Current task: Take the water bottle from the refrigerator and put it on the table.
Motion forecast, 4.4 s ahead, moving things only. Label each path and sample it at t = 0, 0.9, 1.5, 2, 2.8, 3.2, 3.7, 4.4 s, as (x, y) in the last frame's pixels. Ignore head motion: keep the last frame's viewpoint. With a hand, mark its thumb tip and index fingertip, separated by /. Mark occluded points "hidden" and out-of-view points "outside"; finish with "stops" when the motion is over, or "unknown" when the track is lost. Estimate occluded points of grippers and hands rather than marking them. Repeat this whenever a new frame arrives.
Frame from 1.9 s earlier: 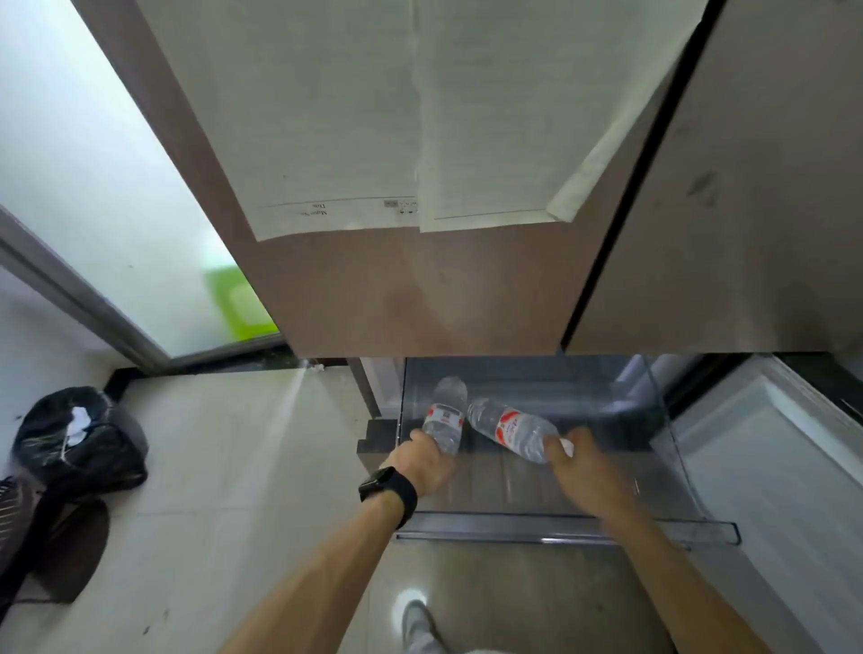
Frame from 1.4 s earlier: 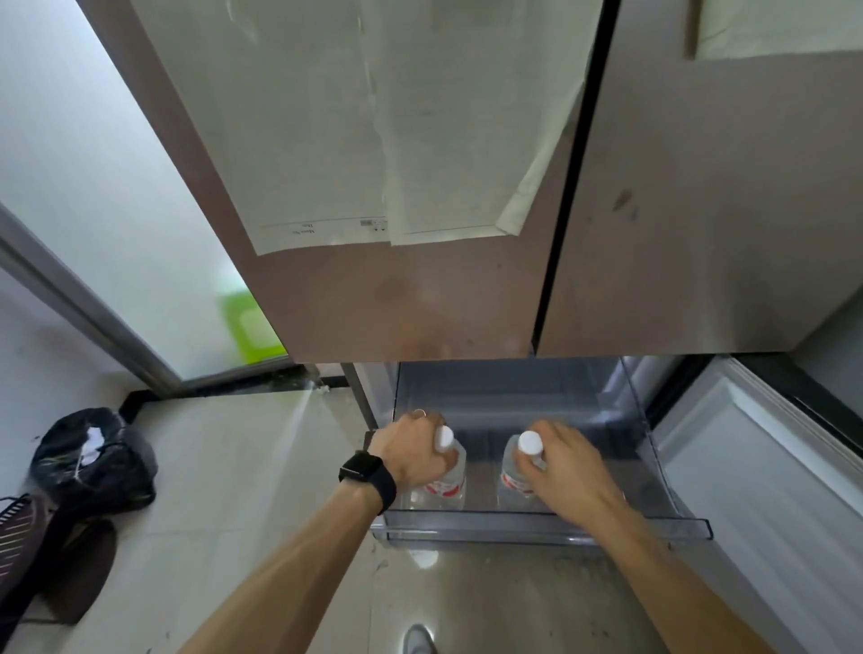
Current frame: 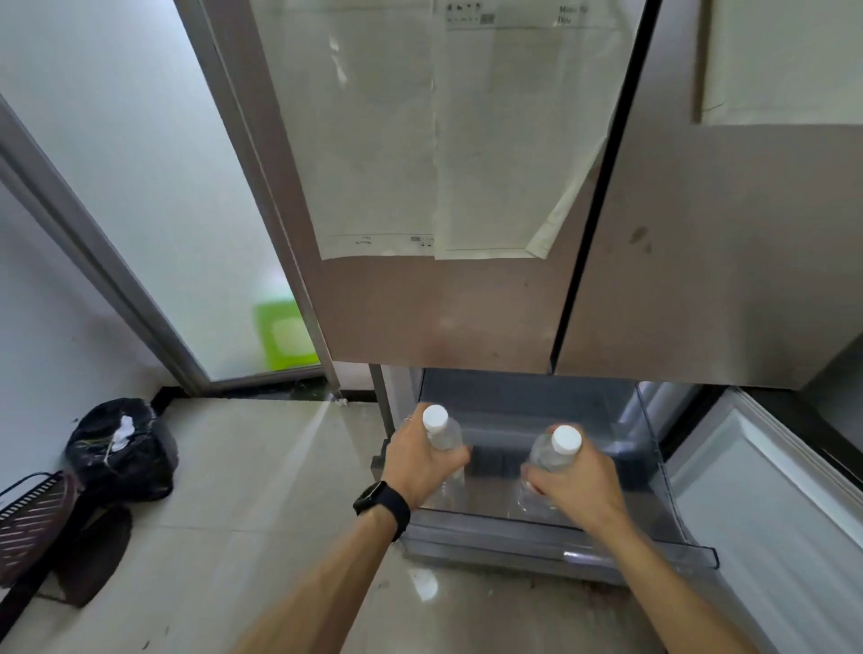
right hand: (523, 474)/(546, 445) outside unknown

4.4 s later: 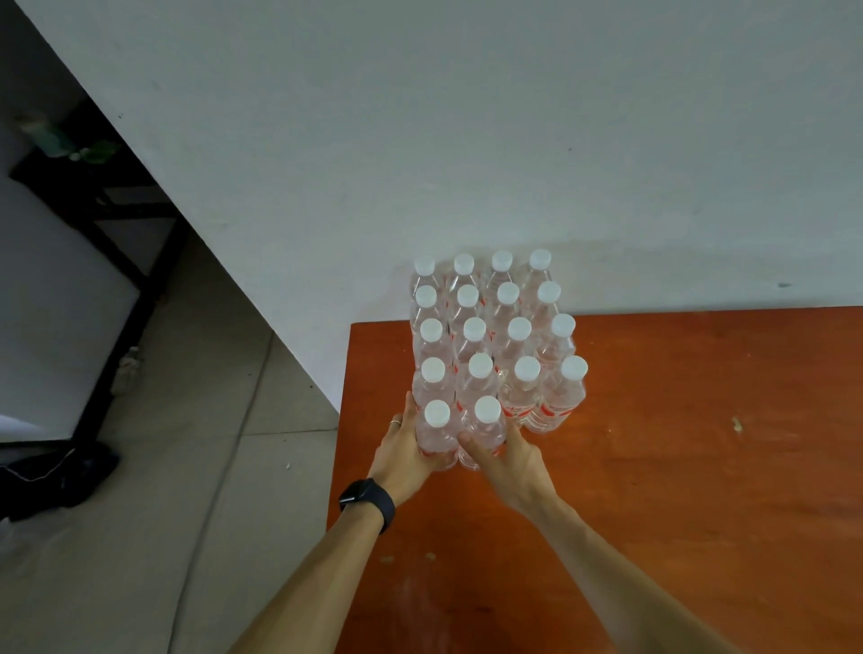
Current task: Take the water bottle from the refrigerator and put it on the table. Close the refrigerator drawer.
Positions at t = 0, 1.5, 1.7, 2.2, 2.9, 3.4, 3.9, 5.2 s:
clear water bottle with red label: (437, 436) (457, 461) (457, 461) hidden hidden hidden hidden hidden
clear water bottle with red label: (481, 433) (515, 464) (515, 464) hidden hidden hidden hidden hidden
left hand: (463, 445)/(420, 380) (464, 430)/(446, 377) (582, 448)/(589, 394) outside unknown
right hand: (460, 431)/(490, 399) (572, 493)/(579, 459) (739, 572)/(733, 529) unknown

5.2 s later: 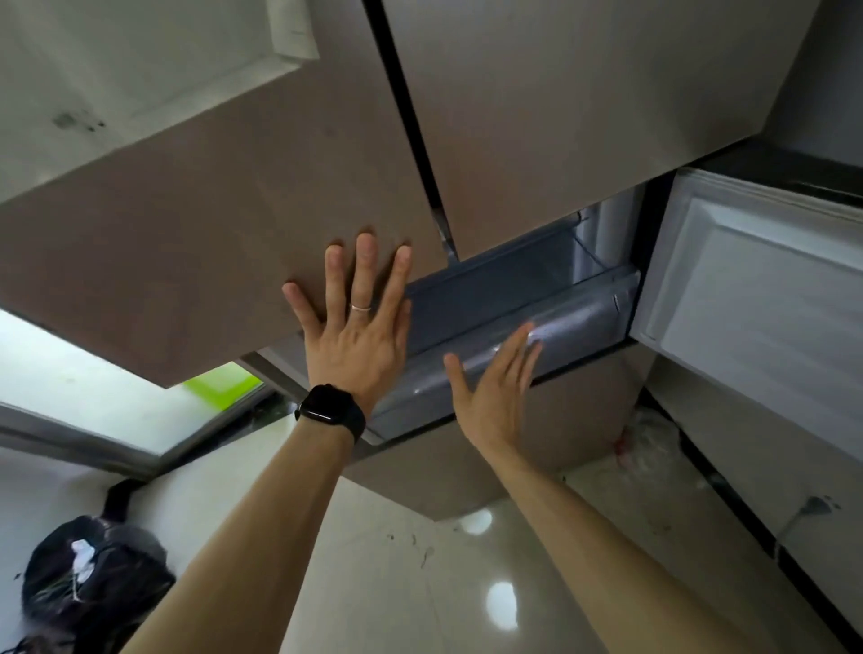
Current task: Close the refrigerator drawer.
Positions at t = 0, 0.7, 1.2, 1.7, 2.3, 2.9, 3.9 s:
clear plastic refrigerator drawer: (492, 330) (481, 303) (430, 320) (430, 320) (430, 320) (430, 320) hidden
refrigerator compartment door with white lining: (762, 297) (762, 297) outside outside (830, 608) (433, 462) (473, 344)
left hand: (401, 297)/(393, 249) (404, 313)/(396, 254) (531, 252)/(572, 112) (589, 184)/(607, 42) (522, 231)/(521, 133) (252, 324)/(222, 233) (278, 299)/(233, 235)
right hand: (446, 356)/(529, 325) (459, 333)/(491, 272) (862, 214)/outside outside (771, 361)/(819, 291) (392, 347)/(434, 251) (408, 341)/(376, 267)

